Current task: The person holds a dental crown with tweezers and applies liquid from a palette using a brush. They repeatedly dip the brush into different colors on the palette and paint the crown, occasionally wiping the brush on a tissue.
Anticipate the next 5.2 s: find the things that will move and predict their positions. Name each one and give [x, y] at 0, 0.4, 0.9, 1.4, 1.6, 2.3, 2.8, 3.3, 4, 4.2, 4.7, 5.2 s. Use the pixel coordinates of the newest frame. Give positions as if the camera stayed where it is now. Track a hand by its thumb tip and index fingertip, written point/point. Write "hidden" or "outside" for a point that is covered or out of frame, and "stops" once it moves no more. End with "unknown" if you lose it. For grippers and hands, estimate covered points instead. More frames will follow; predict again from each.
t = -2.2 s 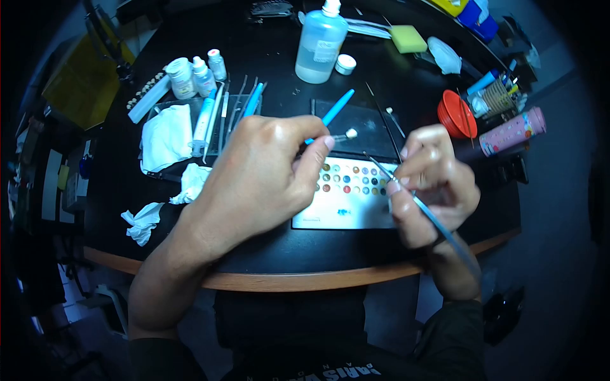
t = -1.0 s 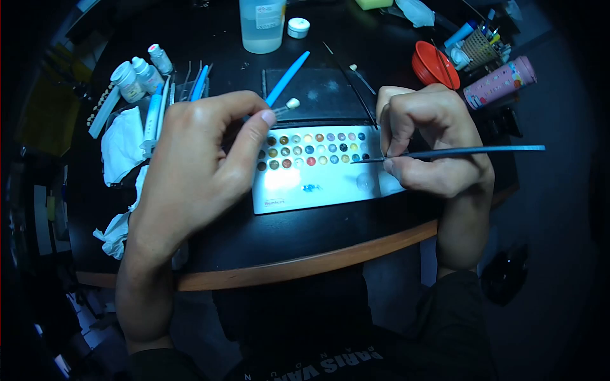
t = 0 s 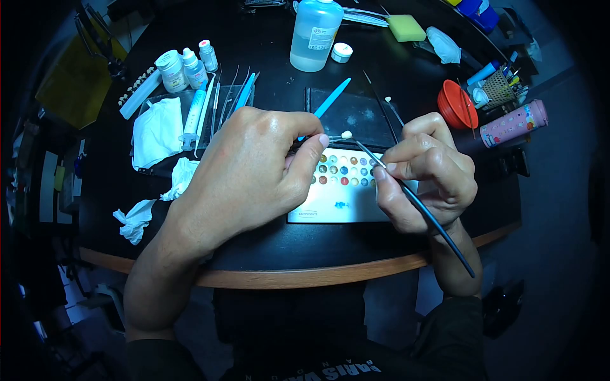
dark-handled fine paintbrush: [419, 205] [437, 199] [432, 211] [433, 211] [438, 214] [443, 213] [441, 216] [440, 216] [439, 216] [442, 216] [445, 215] [424, 224]
metal locking tweezers: [301, 141] [323, 164] [330, 175] [331, 177] [332, 177] [333, 178] [339, 178] [338, 179] [340, 179] [340, 179] [340, 178] [288, 122]
small white dental crown: [346, 134] [344, 182] [344, 183] [345, 184] [345, 186] [347, 187] [348, 189] [348, 190] [348, 191] [349, 191] [349, 190] [351, 140]
left hand: [317, 142]/[309, 144] [318, 164]/[310, 164] [321, 173]/[311, 166] [323, 174]/[311, 168] [323, 173]/[311, 169] [325, 172]/[310, 169] [326, 174]/[314, 167] [326, 176]/[316, 166] unknown
right hand: [381, 172]/[398, 175] [400, 189]/[416, 187] [390, 201]/[408, 200] [394, 203]/[413, 202] [397, 205]/[414, 202] [402, 206]/[421, 202] [398, 207]/[414, 204] [395, 209]/[412, 205] [394, 208]/[412, 204] [396, 209]/[415, 205] [399, 206]/[416, 203] [389, 186]/[408, 194]

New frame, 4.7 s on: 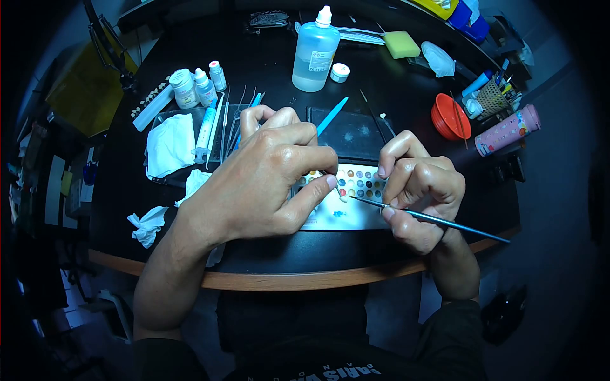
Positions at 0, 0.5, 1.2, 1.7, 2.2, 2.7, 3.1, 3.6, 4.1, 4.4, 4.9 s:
dark-handled fine paintbrush: [431, 218] [411, 227] [386, 221] [389, 223] [390, 223] [391, 225] [429, 196] [448, 194] [450, 195] [422, 167] [413, 152]
metal locking tweezers: [336, 189] [290, 139] [290, 146] [289, 145] [288, 145] [289, 145] [285, 146] [288, 156] [294, 161] [304, 162] [313, 165]
small white dental crown: [344, 199] [345, 154] [337, 153] [337, 154] [337, 155] [337, 155] [335, 157] [343, 176] [343, 177] [338, 178] [338, 181]
left hand: [323, 187]/[318, 177] [314, 153]/[323, 136] [311, 157]/[319, 138] [312, 156]/[320, 138] [312, 155]/[317, 138] [312, 155]/[315, 138] [309, 156]/[313, 140] [313, 170]/[326, 153] [314, 174]/[328, 157] [305, 177]/[324, 158] [304, 184]/[321, 161]
right hand: [389, 212]/[404, 208] [379, 194]/[396, 200] [356, 189]/[370, 189] [358, 189]/[374, 192] [357, 190]/[373, 192] [359, 191]/[375, 193] [387, 182]/[396, 177] [412, 217]/[418, 208] [409, 205]/[416, 196] [379, 177]/[384, 170] [359, 167]/[366, 167]

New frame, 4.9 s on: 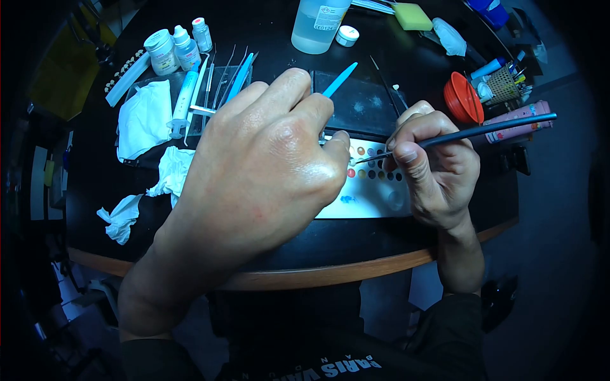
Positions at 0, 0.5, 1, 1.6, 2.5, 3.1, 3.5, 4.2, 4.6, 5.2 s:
dark-handled fine paintbrush: [454, 136] [453, 138] [453, 135] [456, 135] [456, 124] [444, 126] [465, 135] [458, 159] [477, 158] [463, 164]
metal locking tweezers: [321, 140] [322, 141] [322, 141] [322, 142] [324, 152] [324, 152] [314, 143] [324, 140] [330, 137] [303, 129]
small white dental crown: [353, 162] [352, 162] [351, 161] [351, 160] [352, 177] [352, 179] [352, 170] [350, 161] stops
left hand: [309, 164]/[333, 136] [315, 162]/[336, 136] [316, 163]/[336, 138] [310, 164]/[335, 137] [310, 175]/[329, 151] [314, 175]/[328, 151] [319, 163]/[326, 143] unknown
right hand: [386, 148]/[391, 147] [377, 155]/[386, 149] [375, 153]/[386, 148] [377, 153]/[388, 148] [379, 155]/[380, 151] [377, 154]/[379, 154] [405, 141]/[401, 143] [366, 165]/[380, 157] [409, 149]/[411, 148] [373, 164]/[387, 154]

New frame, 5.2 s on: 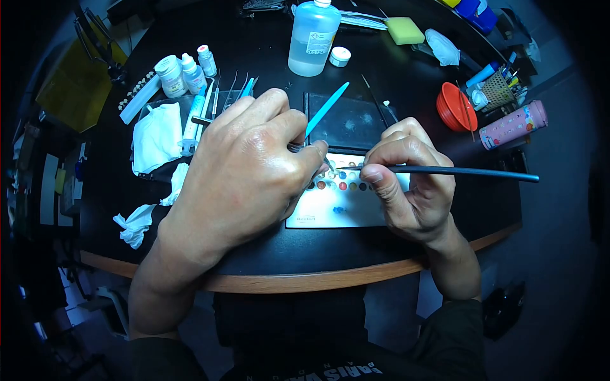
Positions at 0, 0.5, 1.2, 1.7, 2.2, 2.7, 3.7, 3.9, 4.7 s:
dark-handled fine paintbrush: [438, 170] [437, 172] [448, 181] [443, 189] [444, 191] [442, 195] [442, 190] [441, 189] [427, 197]
metal locking tweezers: [295, 148] [295, 148] [308, 149] [309, 150] [312, 151] [312, 152] [303, 162] [303, 164] [323, 162]
right hand: [353, 176]/[368, 166] [350, 178]/[364, 170] [398, 173]/[403, 162] [393, 183]/[398, 177] [396, 184]/[401, 179] [397, 186]/[403, 183] [397, 192]/[402, 183] [395, 191]/[399, 183] [382, 192]/[386, 186]

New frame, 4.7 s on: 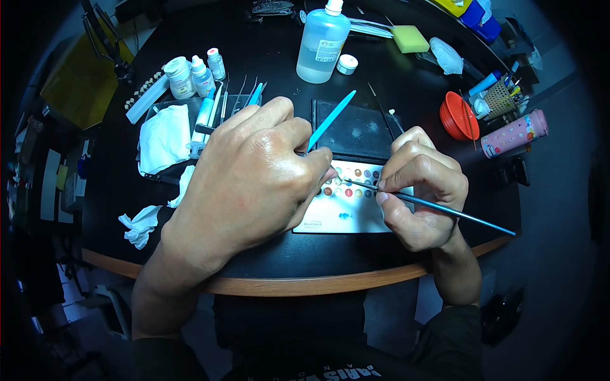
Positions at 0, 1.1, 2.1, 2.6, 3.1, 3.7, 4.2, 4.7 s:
dark-handled fine paintbrush: [431, 205] [439, 201] [451, 189] [461, 186] [430, 210] [428, 213] [469, 184] [454, 189]
metal locking tweezers: [332, 170] [335, 166] [324, 163] [311, 161] [301, 162] [301, 163] [294, 173] [296, 174]
small white dental crown: [343, 183] [347, 181] [360, 182] [366, 161] [359, 145] [357, 146] [347, 159] [344, 160]
left hand: [317, 172]/[316, 158] [318, 169]/[315, 157] [330, 169]/[312, 164] [334, 164]/[313, 168] [337, 156]/[319, 173] [335, 159]/[319, 168] [328, 170]/[305, 181] [325, 179]/[306, 185]
right hand: [388, 200]/[392, 194] [399, 197]/[404, 191] [411, 191]/[419, 187] [422, 182]/[430, 176] [392, 180]/[404, 176] [395, 186]/[404, 182] [435, 204]/[433, 197] [418, 215]/[413, 205]

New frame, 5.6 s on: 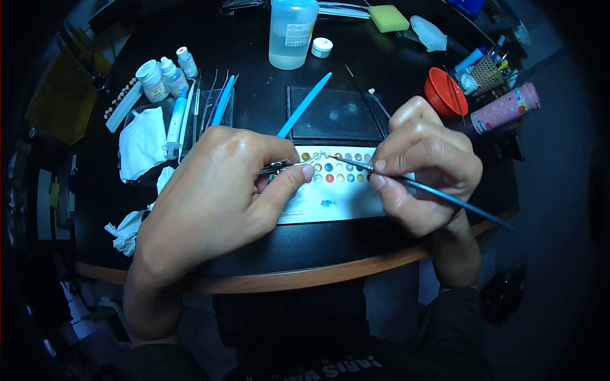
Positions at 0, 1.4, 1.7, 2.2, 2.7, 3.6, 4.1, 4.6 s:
dark-handled fine paintbrush: [421, 187] [418, 200] [419, 201] [422, 200] [417, 200] [420, 196] [430, 196] [446, 164]
small white dental crown: [324, 154] [330, 161] [329, 160] [329, 160] [326, 169] [328, 154] [327, 154] [323, 153]
right hand: [384, 174]/[389, 171] [375, 185]/[385, 180] [379, 185]/[388, 181] [382, 185]/[387, 180] [380, 188]/[381, 185] [377, 178]/[385, 175] [390, 182]/[400, 179] [408, 194]/[407, 187]

